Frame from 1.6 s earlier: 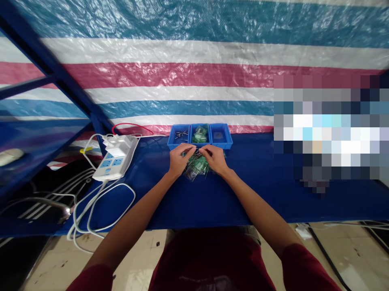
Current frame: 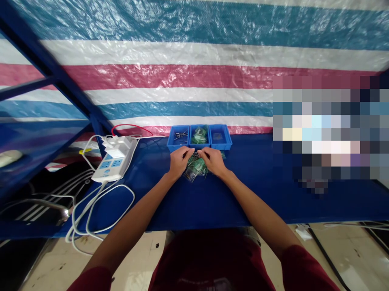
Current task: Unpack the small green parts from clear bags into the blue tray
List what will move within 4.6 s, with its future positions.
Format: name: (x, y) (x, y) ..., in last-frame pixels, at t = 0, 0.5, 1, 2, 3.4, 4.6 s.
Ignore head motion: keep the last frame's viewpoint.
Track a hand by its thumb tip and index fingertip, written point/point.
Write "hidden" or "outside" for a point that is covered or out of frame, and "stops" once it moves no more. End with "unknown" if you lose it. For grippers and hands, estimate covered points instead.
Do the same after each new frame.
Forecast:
left hand: (194, 150)/(193, 156) (194, 151)/(194, 154) (194, 149)/(194, 154) (196, 161)/(195, 156) (198, 151)/(198, 152) (192, 146)/(190, 149)
right hand: (198, 151)/(200, 160) (197, 151)/(200, 160) (200, 149)/(199, 157) (201, 156)/(202, 154) (202, 150)/(199, 148) (205, 146)/(201, 150)

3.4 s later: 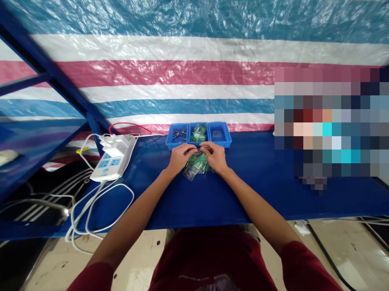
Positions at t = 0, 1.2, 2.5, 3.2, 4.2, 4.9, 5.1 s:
left hand: (197, 149)/(197, 150) (191, 144)/(189, 147) (192, 161)/(191, 155) (197, 150)/(196, 147) (197, 150)/(195, 154) (193, 145)/(193, 148) (197, 149)/(195, 149)
right hand: (201, 148)/(198, 146) (204, 143)/(201, 148) (196, 163)/(204, 159) (202, 145)/(207, 148) (201, 147)/(199, 147) (202, 149)/(197, 147) (203, 146)/(201, 147)

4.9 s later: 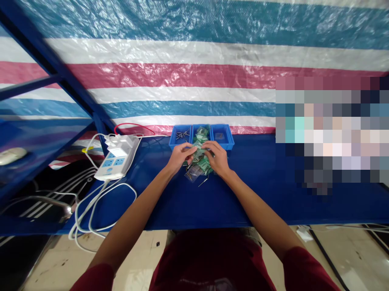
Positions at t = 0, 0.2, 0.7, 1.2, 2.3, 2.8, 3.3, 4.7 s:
clear bag with green part: (199, 150) (202, 150) (193, 136) (204, 134) stops
left hand: (196, 146)/(195, 149) (200, 150)/(198, 150) (190, 138)/(190, 136) (206, 139)/(205, 141) (200, 174)/(197, 153) (199, 170)/(198, 155) (198, 167)/(199, 157) (195, 146)/(198, 146)
right hand: (205, 150)/(200, 148) (205, 147)/(204, 148) (212, 144)/(208, 142) (212, 146)/(206, 145) (199, 174)/(202, 153) (199, 170)/(201, 154) (200, 169)/(200, 153) (205, 154)/(205, 153)

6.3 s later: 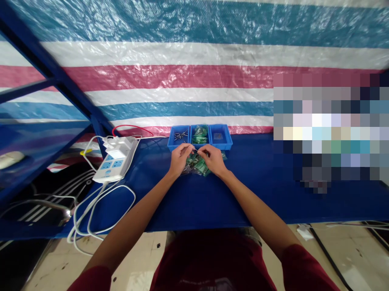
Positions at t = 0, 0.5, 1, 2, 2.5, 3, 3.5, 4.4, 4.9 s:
left hand: (193, 146)/(194, 148) (189, 144)/(187, 148) (194, 148)/(195, 146) (195, 150)/(195, 151) (196, 150)/(195, 152) (184, 141)/(184, 141) (194, 161)/(191, 156) (191, 148)/(191, 148) (196, 151)/(192, 148)
right hand: (198, 150)/(198, 155) (204, 146)/(201, 150) (204, 146)/(201, 147) (200, 150)/(199, 154) (199, 150)/(199, 156) (203, 149)/(201, 153) (203, 150)/(201, 153) (201, 149)/(199, 146) (201, 148)/(201, 150)

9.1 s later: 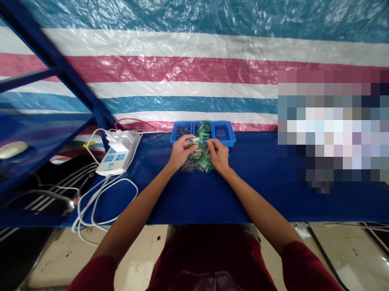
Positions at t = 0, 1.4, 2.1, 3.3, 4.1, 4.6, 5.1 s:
clear bag with green part: (197, 143) (203, 131) stops
clear bag with green part: hidden hidden (197, 154) (199, 147) stops
left hand: (199, 147)/(195, 140) (195, 156)/(194, 149) (195, 160)/(195, 156) (200, 148)/(197, 148) (198, 145)/(196, 148) (198, 145)/(195, 136) (201, 149)/(198, 151)
right hand: (208, 143)/(205, 144) (201, 154)/(200, 154) (200, 154)/(198, 155) (202, 148)/(205, 154) (204, 146)/(203, 147) (206, 148)/(199, 143) (202, 147)/(202, 146)

